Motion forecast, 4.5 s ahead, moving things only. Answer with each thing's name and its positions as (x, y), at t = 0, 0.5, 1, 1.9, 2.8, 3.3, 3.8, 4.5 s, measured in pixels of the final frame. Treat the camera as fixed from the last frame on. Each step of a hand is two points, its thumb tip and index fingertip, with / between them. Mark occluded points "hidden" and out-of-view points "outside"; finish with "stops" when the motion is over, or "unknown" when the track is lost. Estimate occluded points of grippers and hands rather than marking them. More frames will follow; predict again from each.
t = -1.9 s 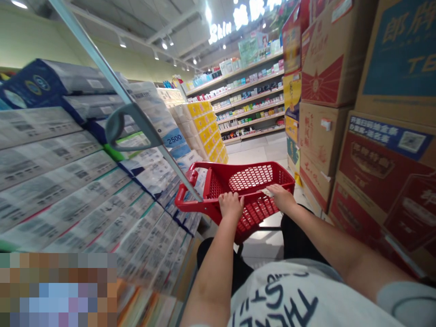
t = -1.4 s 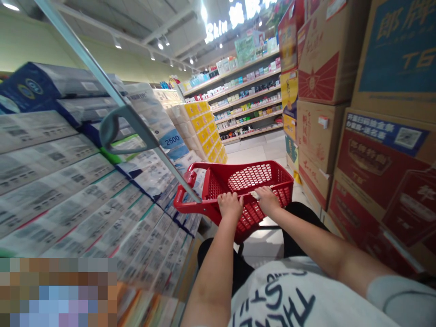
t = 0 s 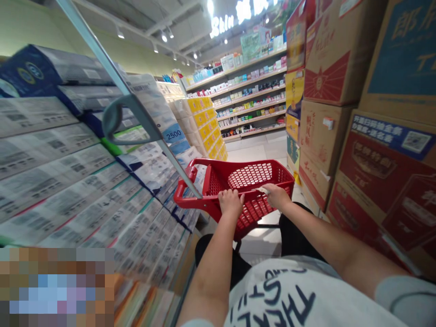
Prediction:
small grey-white cleaning cloth: (263, 191) (257, 192) (262, 193) (243, 193) (253, 189) (250, 188) (244, 193) (249, 191)
right hand: (269, 194)/(260, 188) (263, 195)/(254, 190) (262, 183)/(258, 185) (243, 190)/(244, 196) (253, 192)/(249, 191) (252, 192)/(247, 191) (247, 193)/(242, 191) (251, 192)/(248, 194)

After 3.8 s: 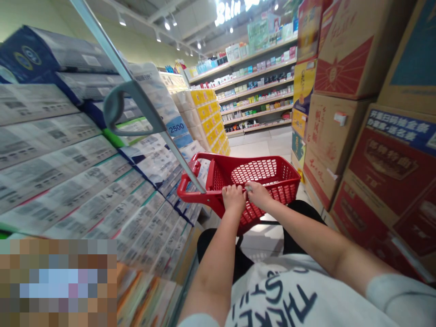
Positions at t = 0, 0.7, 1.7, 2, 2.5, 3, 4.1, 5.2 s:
small grey-white cleaning cloth: (248, 189) (253, 187) (254, 187) (246, 192) (249, 189) (255, 187) (242, 190) (258, 189)
right hand: (250, 190)/(245, 187) (255, 189)/(252, 190) (253, 186)/(250, 190) (250, 190)/(245, 193) (251, 189)/(245, 192) (254, 187)/(250, 191) (247, 191)/(243, 192) (257, 187)/(255, 189)

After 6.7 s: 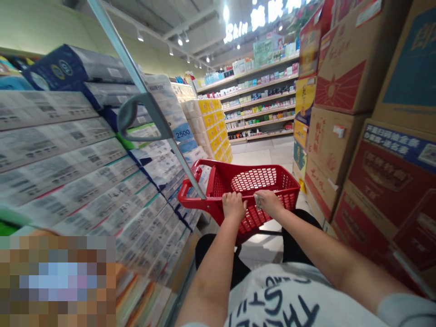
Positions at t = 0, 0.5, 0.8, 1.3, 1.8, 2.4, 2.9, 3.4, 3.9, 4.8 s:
small grey-white cleaning cloth: (258, 201) (257, 200) (249, 200) (265, 195) (258, 196) (257, 195) (266, 198) (257, 201) (255, 200) (275, 198)
right hand: (259, 196)/(255, 198) (259, 196)/(256, 200) (249, 196)/(249, 200) (268, 196)/(263, 196) (259, 198)/(253, 196) (258, 198)/(253, 195) (265, 197)/(261, 195) (255, 197)/(252, 196) (255, 197)/(251, 197) (278, 197)/(272, 191)

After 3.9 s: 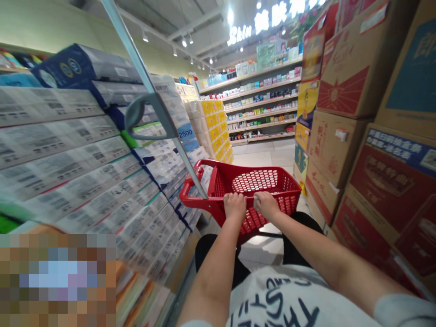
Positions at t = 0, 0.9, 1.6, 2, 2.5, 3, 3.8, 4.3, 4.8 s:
small grey-white cleaning cloth: (256, 202) (277, 200) (258, 218) (259, 216) (253, 221) (257, 220) (250, 210) (249, 203) (244, 199)
right hand: (256, 198)/(253, 199) (279, 199)/(273, 193) (259, 210)/(258, 211) (260, 210)/(259, 212) (254, 213)/(253, 216) (253, 211)/(253, 213) (250, 202)/(248, 200) (254, 190)/(257, 195) (255, 193)/(261, 196)

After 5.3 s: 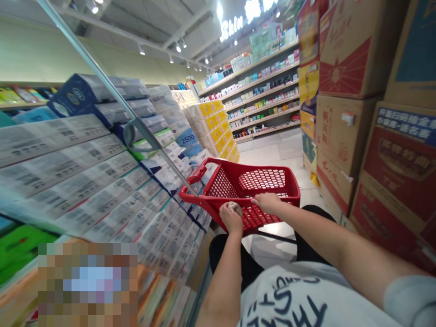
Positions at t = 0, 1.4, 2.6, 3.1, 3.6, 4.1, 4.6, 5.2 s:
small grey-white cleaning cloth: (235, 209) (253, 214) hidden (249, 221) (252, 218) (254, 217) (254, 215) (254, 212)
left hand: (231, 209)/(230, 203) (249, 213)/(246, 210) unknown

